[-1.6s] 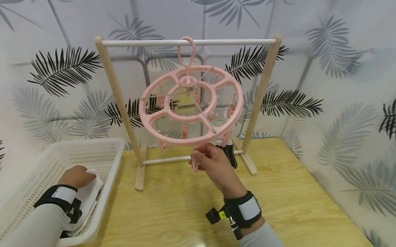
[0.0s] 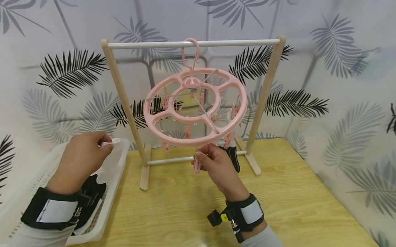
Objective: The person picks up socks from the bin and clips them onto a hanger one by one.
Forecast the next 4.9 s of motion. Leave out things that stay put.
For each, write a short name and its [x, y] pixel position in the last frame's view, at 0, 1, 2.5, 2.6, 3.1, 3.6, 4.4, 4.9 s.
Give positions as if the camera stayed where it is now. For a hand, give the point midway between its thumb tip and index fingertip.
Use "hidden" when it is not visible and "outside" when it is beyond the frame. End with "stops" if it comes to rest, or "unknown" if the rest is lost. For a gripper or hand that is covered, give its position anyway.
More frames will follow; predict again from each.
plain white sock: [109, 163] [192, 197] [201, 187] [201, 187] [201, 185] [205, 185] [215, 181] [223, 174]
left hand: [118, 143] [188, 175] [195, 160] [193, 160] [168, 139] [170, 132] [171, 140] [174, 142]
right hand: [197, 151] [200, 151] [200, 151] [200, 151] [202, 150] [205, 148] [216, 144] [223, 138]

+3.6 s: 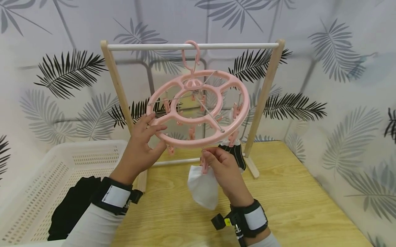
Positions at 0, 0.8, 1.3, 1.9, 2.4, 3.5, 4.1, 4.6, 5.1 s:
pink round clip hanger: [198, 108] [192, 109] [190, 109] [187, 110] [186, 111] [185, 111] [187, 110] [191, 109] [190, 109]
plain white sock: [204, 187] [214, 184] [222, 176] [224, 162] [220, 168] [227, 151] stops
left hand: [169, 134] [169, 142] [172, 144] [179, 143] [179, 141] [182, 142] [183, 143] [138, 131] [95, 132]
right hand: [204, 150] [215, 146] [222, 140] [227, 134] [225, 143] [189, 153] [195, 154] [199, 155] [199, 156]

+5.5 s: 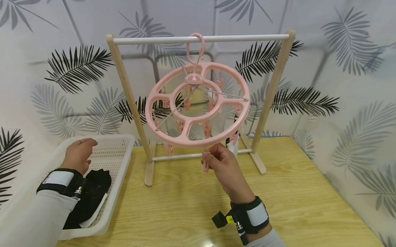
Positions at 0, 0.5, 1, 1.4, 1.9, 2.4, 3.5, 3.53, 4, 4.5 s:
plain black sock: [89, 196] [91, 195] [93, 195] [93, 195] [95, 189] [116, 171] [196, 198] [197, 196] [201, 189] [194, 189]

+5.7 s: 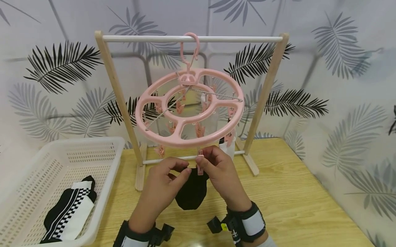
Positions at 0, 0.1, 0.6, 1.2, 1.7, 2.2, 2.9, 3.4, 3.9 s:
plain black sock: [192, 189] [192, 189] [193, 186] [194, 185] [194, 185] [200, 181] [215, 176] [215, 171] [216, 165]
left hand: [192, 164] [191, 163] [182, 160] [164, 140] [159, 128] [160, 134] [169, 141] [173, 141] [176, 141]
right hand: [198, 154] [198, 154] [199, 153] [201, 150] [200, 150] [205, 147] [215, 143] [217, 143] [221, 142]

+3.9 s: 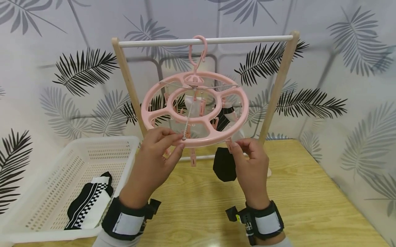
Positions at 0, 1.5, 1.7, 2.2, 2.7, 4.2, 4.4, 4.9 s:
plain black sock: [225, 164] [236, 156] stops
left hand: [186, 140] [190, 145] [190, 145] [187, 143] [142, 136] unknown
right hand: [230, 141] [197, 154] [196, 153] [198, 152] [200, 153] stops

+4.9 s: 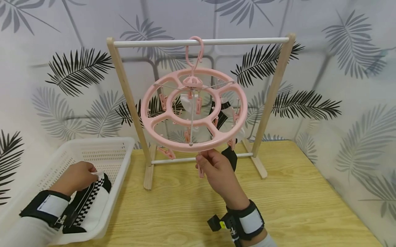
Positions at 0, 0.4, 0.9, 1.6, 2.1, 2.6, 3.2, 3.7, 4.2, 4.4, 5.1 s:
black and white checkered sock: [89, 202] [98, 180] [102, 163] [149, 183] [188, 193] [200, 192] [200, 193] [205, 194] [209, 191] [209, 191] [212, 189]
left hand: [105, 173] [111, 156] [106, 147] [149, 166] [190, 179] [201, 172] [201, 167] [201, 167] [183, 160] [174, 158] [165, 135]
right hand: [198, 155] [198, 155] [199, 155] [200, 155] [201, 154] [201, 155] [202, 154] [203, 153] [208, 150] [210, 149] [212, 148]

